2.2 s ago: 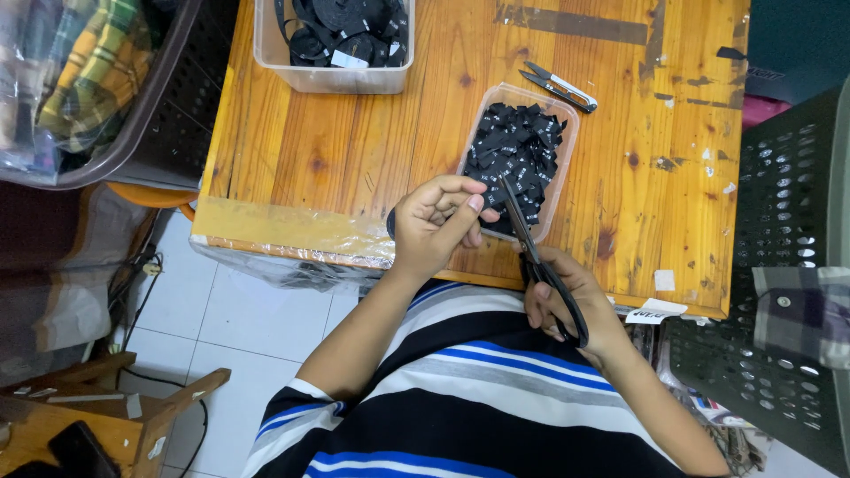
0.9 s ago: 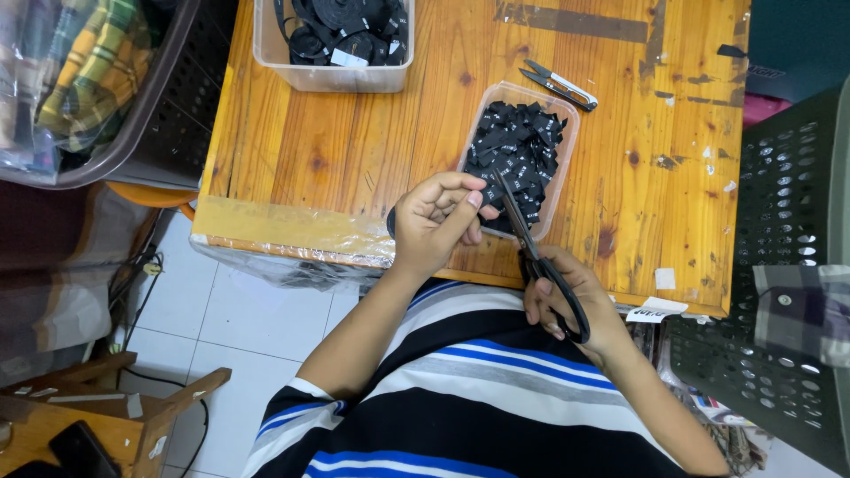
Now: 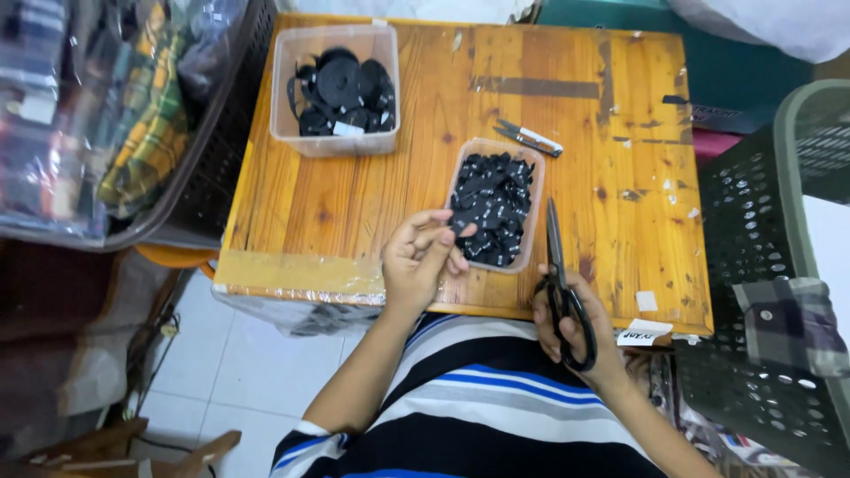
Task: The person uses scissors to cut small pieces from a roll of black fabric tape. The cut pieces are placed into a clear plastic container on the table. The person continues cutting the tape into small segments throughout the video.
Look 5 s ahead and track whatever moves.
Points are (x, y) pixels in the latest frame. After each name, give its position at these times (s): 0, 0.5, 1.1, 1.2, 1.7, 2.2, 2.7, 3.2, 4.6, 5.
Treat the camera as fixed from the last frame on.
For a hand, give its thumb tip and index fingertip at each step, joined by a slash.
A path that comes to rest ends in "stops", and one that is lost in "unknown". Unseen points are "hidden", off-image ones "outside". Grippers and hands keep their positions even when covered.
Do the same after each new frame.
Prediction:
large black scissors: (559, 281) (584, 287) (626, 255) (614, 243) (592, 276) (587, 286) (583, 280) (583, 279) (569, 272) (566, 271)
roll of black fabric tape: (412, 275) (437, 290) (438, 295) (399, 291) (412, 292) (417, 291) (420, 287) stops
left hand: (451, 230)/(451, 211) (447, 240)/(432, 207) (458, 220)/(458, 212) (459, 225)/(462, 216) (491, 252)/(489, 238) (503, 263)/(503, 246) (501, 260)/(501, 241) (514, 265)/(512, 241) (509, 257)/(505, 235) (506, 253)/(504, 233)
right hand: (564, 321)/(548, 270) (595, 323)/(567, 268) (613, 281)/(618, 219) (602, 283)/(615, 212) (594, 338)/(583, 254) (626, 333)/(568, 269) (623, 322)/(569, 267) (618, 317)/(564, 268) (576, 295)/(561, 267) (575, 295)/(561, 266)

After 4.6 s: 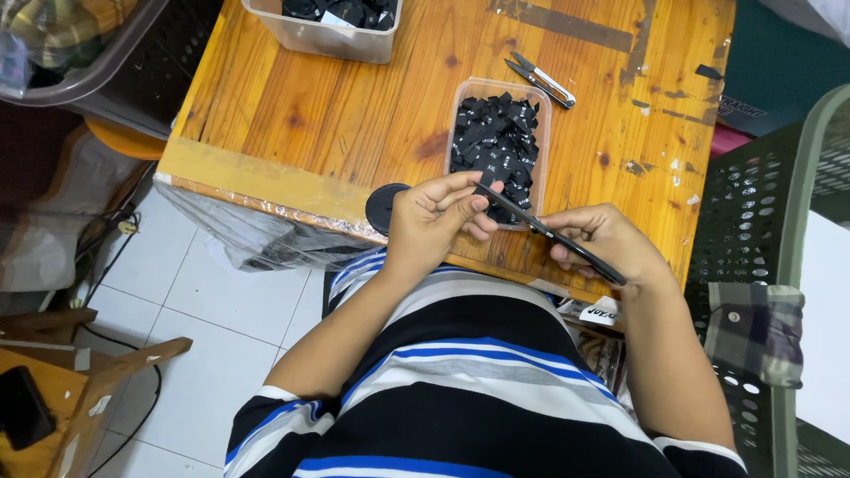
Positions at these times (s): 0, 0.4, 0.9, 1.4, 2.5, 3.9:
large black scissors: (547, 232) (545, 231) (551, 229) (577, 215) (585, 201) (556, 275)
left hand: (486, 197)/(487, 174) (484, 192)/(487, 171) (488, 193)/(487, 164) (476, 186)/(480, 184) (453, 226)/(473, 213) (461, 218)/(469, 215)
right hand: (549, 258)/(540, 226) (548, 257)/(541, 225) (549, 256)/(542, 226) (599, 238)/(554, 205) (583, 224)/(559, 191) (533, 328)/(517, 243)

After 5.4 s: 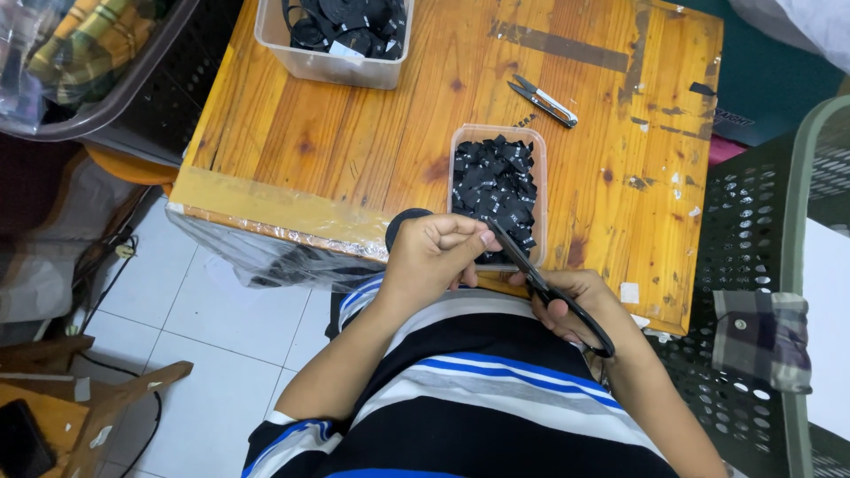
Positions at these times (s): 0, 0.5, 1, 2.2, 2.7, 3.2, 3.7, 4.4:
large black scissors: (542, 285) (540, 285) (548, 278) (571, 222) (571, 222) (615, 266) (556, 304) (552, 300)
left hand: (490, 238)/(496, 229) (490, 238)/(496, 230) (488, 232)/(496, 224) (503, 268)/(504, 231) (506, 266)/(507, 237) (489, 248)/(497, 239) (485, 242)/(479, 237) (485, 242)/(482, 231)
right hand: (549, 307)/(513, 277) (548, 305)/(514, 278) (563, 300)/(523, 271) (514, 259)/(540, 214) (517, 253)/(539, 213) (576, 339)/(575, 222) (549, 346)/(551, 279) (574, 336)/(544, 287)

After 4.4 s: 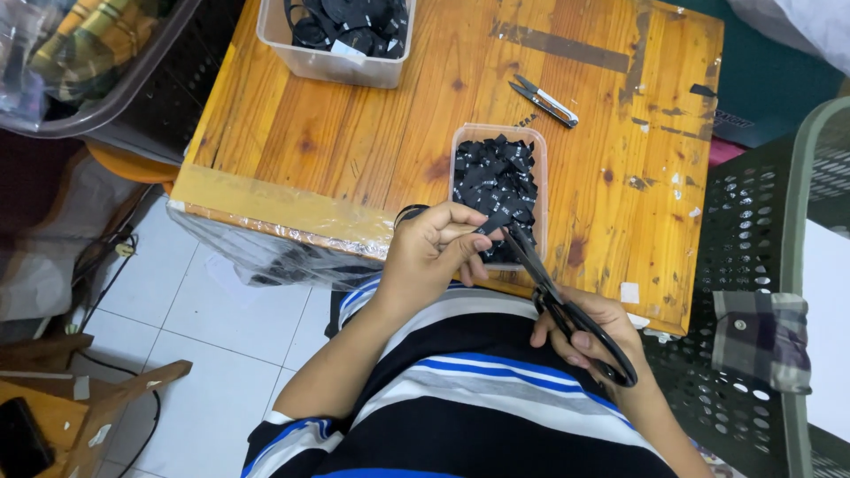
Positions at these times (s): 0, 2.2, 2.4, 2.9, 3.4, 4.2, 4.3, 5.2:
large black scissors: (554, 299) (538, 291) (538, 290) (554, 273) (554, 228) (566, 216) (571, 213) (557, 308)
roll of black fabric tape: (410, 219) (414, 218) (414, 218) (412, 221) (417, 235) (414, 234) (415, 234) (415, 222)
left hand: (487, 240)/(484, 230) (494, 240)/(493, 234) (493, 239)/(492, 233) (493, 238)/(493, 229) (510, 278)/(517, 250) (508, 270)/(512, 263) (506, 266)/(513, 262) (488, 232)/(495, 228)
right hand: (576, 334)/(545, 286) (547, 326)/(531, 278) (547, 326)/(531, 278) (570, 336)/(556, 263) (514, 271)/(554, 206) (526, 256)/(560, 192) (532, 252)/(567, 190) (560, 327)/(539, 286)

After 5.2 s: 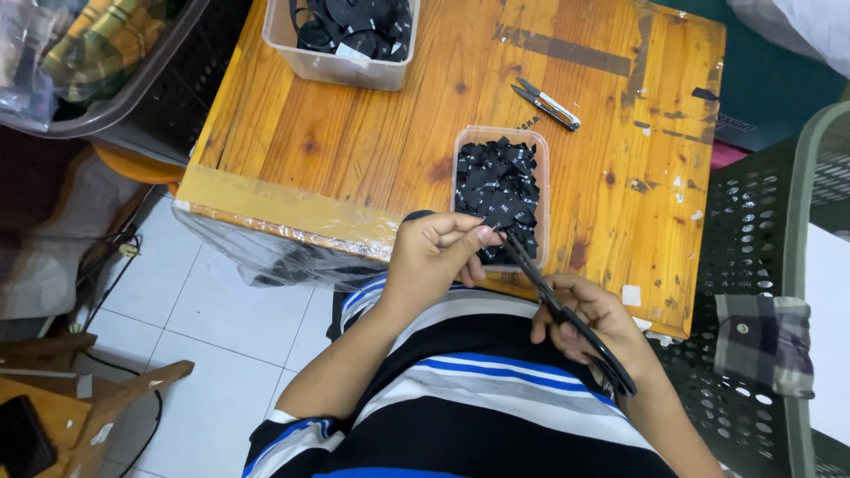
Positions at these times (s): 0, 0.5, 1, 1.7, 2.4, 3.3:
large black scissors: (558, 308) (552, 294) (544, 290) (541, 288) (559, 270) (562, 209)
left hand: (489, 232)/(496, 228) (501, 248)/(504, 236) (496, 243)/(500, 233) (495, 241)/(501, 236) (494, 241)/(499, 230) (486, 249)/(491, 244)
right hand: (561, 327)/(540, 286) (556, 313)/(535, 277) (548, 309)/(530, 273) (545, 309)/(528, 277) (557, 303)/(537, 256) (517, 233)/(543, 195)

